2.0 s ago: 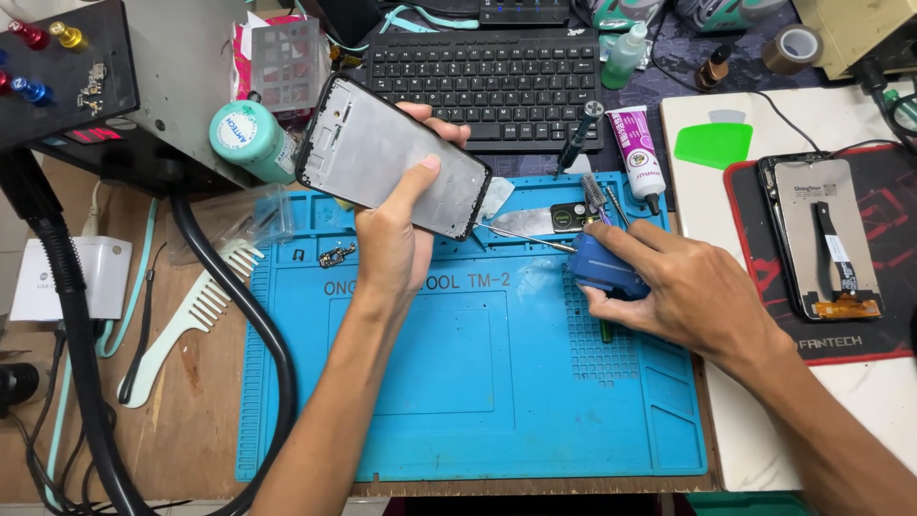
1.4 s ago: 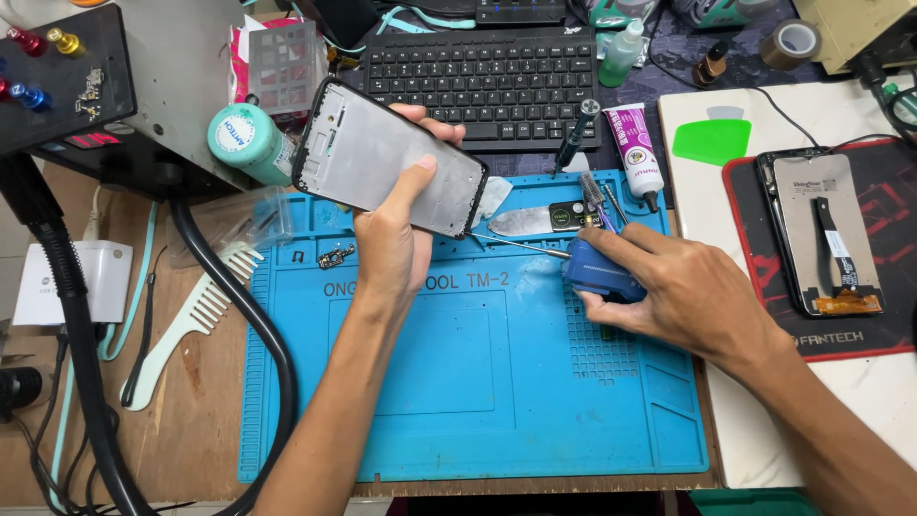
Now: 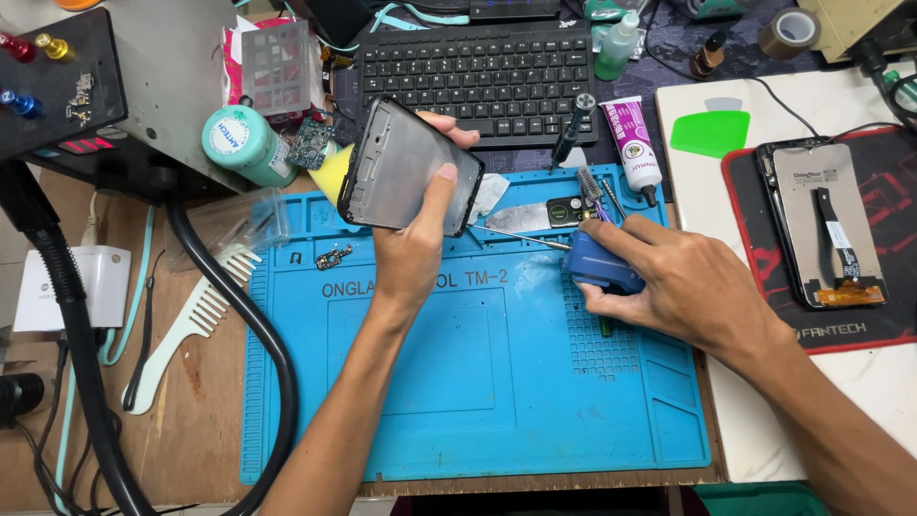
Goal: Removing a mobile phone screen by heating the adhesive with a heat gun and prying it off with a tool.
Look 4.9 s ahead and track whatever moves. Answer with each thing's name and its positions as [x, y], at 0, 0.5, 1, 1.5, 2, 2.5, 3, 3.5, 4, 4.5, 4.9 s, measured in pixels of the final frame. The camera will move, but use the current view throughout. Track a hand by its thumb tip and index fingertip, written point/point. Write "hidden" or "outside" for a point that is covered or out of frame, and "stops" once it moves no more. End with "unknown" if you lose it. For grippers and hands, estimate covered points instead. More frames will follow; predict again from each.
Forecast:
black and silver phone frame: [411, 169] [413, 169] [411, 170] [410, 169] [412, 169] [402, 166] [383, 160] [383, 161] [386, 160] [394, 162] [409, 167]
left hand: [448, 161]/[445, 126] [449, 161]/[447, 127] [445, 161]/[439, 125] [444, 161]/[438, 125] [447, 161]/[442, 126] [440, 161]/[432, 121] [421, 157]/[401, 113] [421, 157]/[402, 112] [428, 156]/[409, 114] [436, 158]/[421, 116] [446, 161]/[440, 125]

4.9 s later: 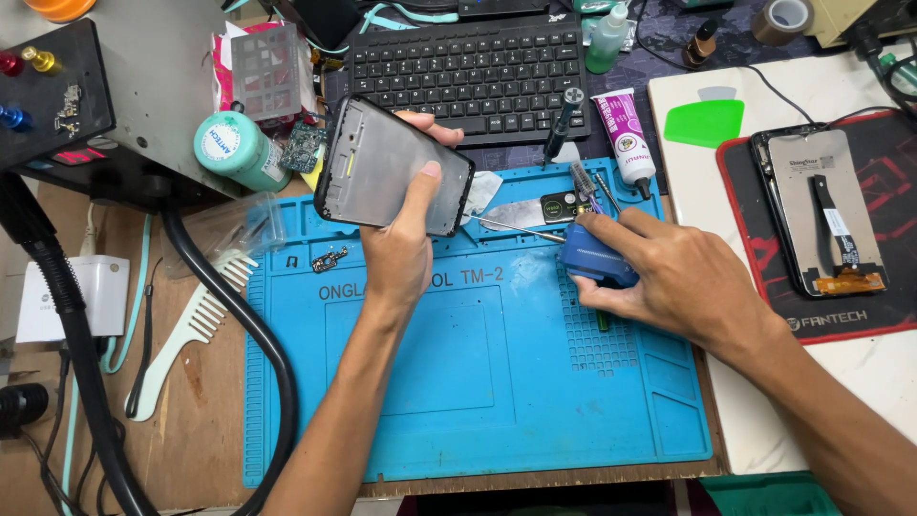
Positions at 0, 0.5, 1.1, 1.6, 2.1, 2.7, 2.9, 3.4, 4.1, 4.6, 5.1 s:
black and silver phone frame: [396, 168] [366, 164] [365, 164] [365, 166] [358, 166] [366, 163] [379, 169] [398, 177] stops
left hand: [433, 161]/[425, 124] [402, 159]/[384, 113] [398, 158]/[378, 113] [395, 158]/[370, 112] [382, 156]/[357, 113] [401, 152]/[376, 112] [416, 155]/[398, 115] [428, 160]/[421, 125] stops

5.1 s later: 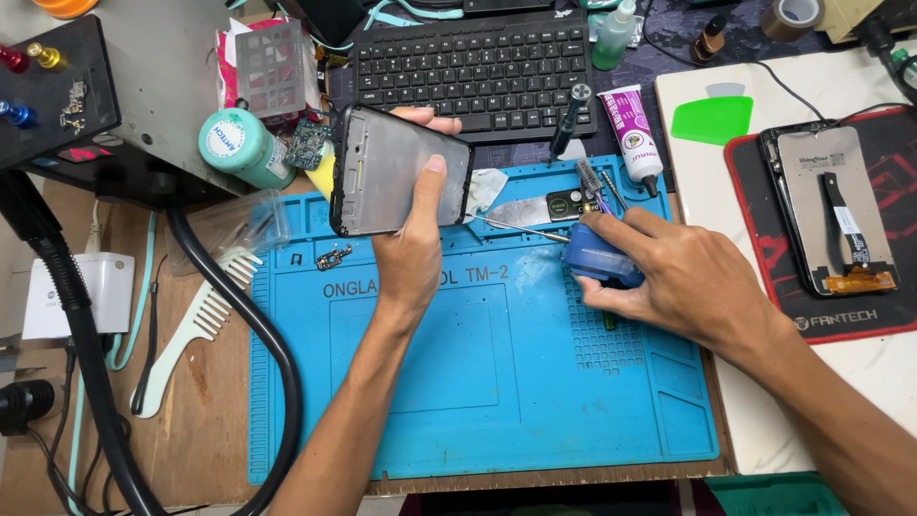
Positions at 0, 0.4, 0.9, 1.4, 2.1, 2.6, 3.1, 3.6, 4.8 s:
black and silver phone frame: [401, 172] [402, 171] [397, 167] [370, 163] [369, 165] [371, 172] [365, 176] [356, 177] [357, 154]
blue rotary tool with metal rod: [602, 258] [601, 259] [608, 254] [607, 258] [605, 261] [617, 247] [609, 259] [572, 284] [601, 256]
left hand: [432, 155]/[425, 120] [434, 155]/[424, 118] [429, 153]/[415, 115] [396, 153]/[371, 110] [396, 154]/[367, 111] [383, 174]/[366, 111] [372, 181]/[365, 119] [361, 186]/[349, 115] [266, 150]/[409, 75]
right hand: [580, 287]/[587, 219] [579, 291]/[587, 218] [586, 290]/[595, 213] [587, 288]/[588, 220] [584, 290]/[585, 222] [588, 276]/[595, 203] [589, 283]/[588, 216] [550, 307]/[554, 242] [582, 284]/[577, 214]

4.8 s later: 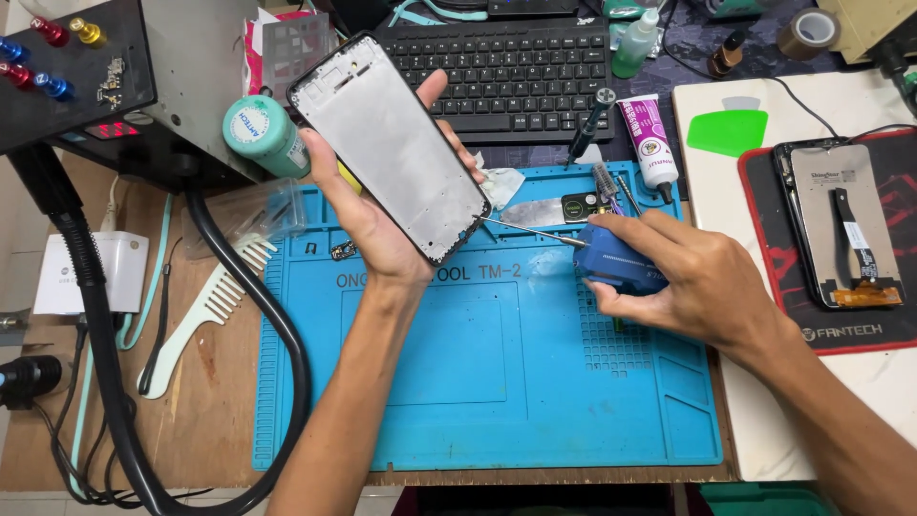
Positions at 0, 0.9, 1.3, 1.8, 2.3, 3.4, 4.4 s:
black and silver phone frame: [388, 148] [370, 154] [375, 161] [381, 158] [399, 150] [428, 162] [414, 158]
left hand: [302, 138]/[443, 74] [279, 169]/[412, 76] [283, 166]/[407, 85] [289, 164]/[424, 86] [338, 164]/[437, 85] [390, 194]/[462, 105] [368, 192]/[431, 102]
right hand: [596, 289]/[595, 219] [587, 295]/[585, 229] [582, 300]/[582, 234] [584, 302]/[582, 239] [599, 297]/[599, 227] [596, 307]/[600, 236] [596, 303]/[599, 238]

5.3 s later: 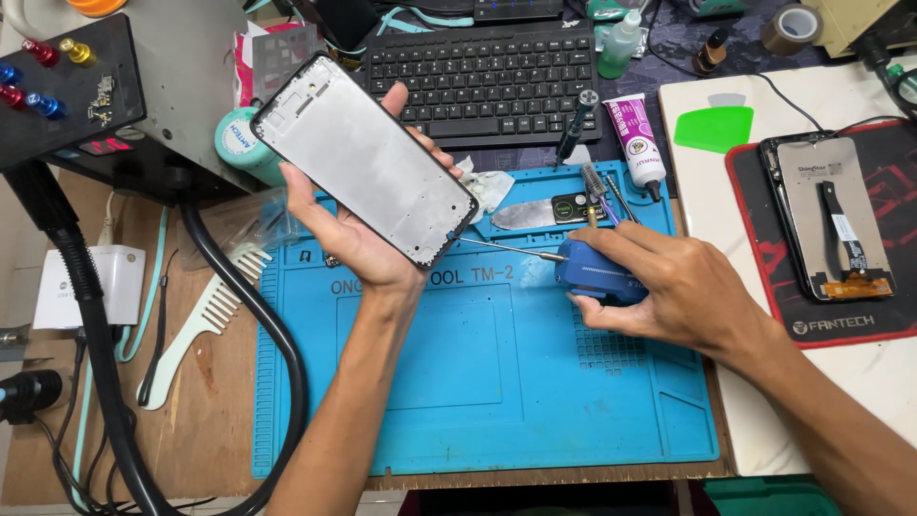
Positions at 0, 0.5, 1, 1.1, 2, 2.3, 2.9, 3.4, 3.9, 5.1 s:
black and silver phone frame: [367, 159] [366, 159] [370, 153] [376, 152] [375, 153] [400, 157] [509, 227] stops
blue rotary tool with metal rod: [599, 274] [600, 271] [618, 252] [619, 252] [607, 263] [620, 245] [645, 220] [637, 224] [642, 229] [636, 252]
left hand: [286, 167]/[403, 88] [285, 168]/[403, 88] [296, 163]/[411, 86] [313, 165]/[417, 92] [307, 168]/[417, 90] [326, 138]/[440, 101] [506, 196]/[484, 195] [536, 212]/[528, 193] [518, 211]/[501, 213] [488, 282]/[465, 288]
right hand: [578, 301]/[576, 238] [578, 298]/[577, 235] [595, 280]/[595, 211] [597, 282]/[596, 210] [587, 295]/[585, 227] [597, 273]/[598, 207] [621, 247]/[624, 182] [616, 249]/[618, 190] [621, 257]/[614, 193] [614, 280]/[622, 217]

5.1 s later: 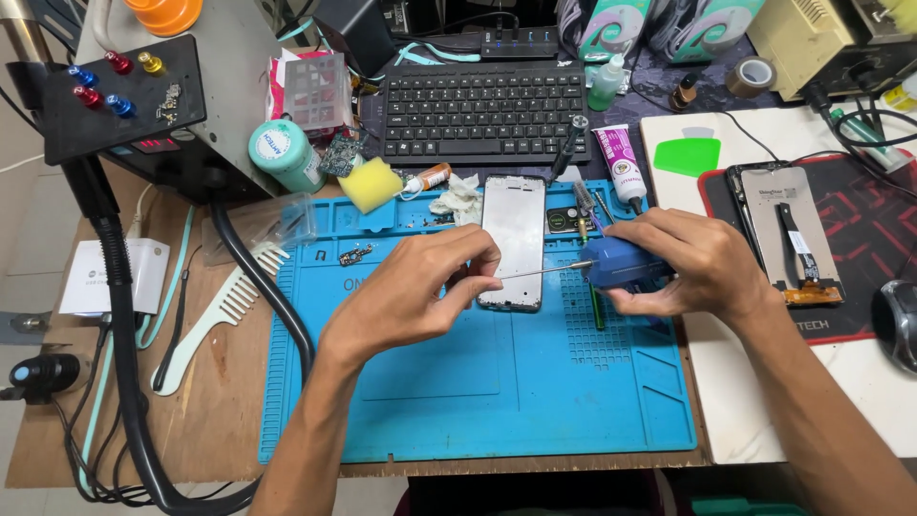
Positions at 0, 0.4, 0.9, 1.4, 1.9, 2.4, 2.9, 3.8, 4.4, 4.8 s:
black and silver phone frame: [513, 242] [513, 242] [513, 242] [513, 242] [514, 239] [477, 171] [444, 147] [454, 136] [465, 142] [470, 144]
blue rotary tool with metal rod: [625, 264] [612, 256] [580, 256] [608, 237] [622, 229] [624, 232] [615, 241] [630, 240] [621, 245] [619, 249]
left hand: [497, 279]/[476, 283] [393, 258]/[390, 262] [430, 226]/[425, 228] [469, 231]/[449, 244] [526, 261]/[489, 238] [488, 176]/[458, 132] [420, 144]/[458, 124] [419, 154]/[471, 125] [457, 153]/[459, 139] [463, 155]/[465, 136]
right hand: [605, 289]/[612, 232] [587, 285]/[595, 229] [560, 285]/[568, 227] [580, 263]/[600, 206] [587, 249]/[610, 194] [589, 253]/[609, 194] [584, 266]/[597, 205] [597, 267]/[616, 201] [601, 271]/[599, 208] [598, 274]/[597, 210]

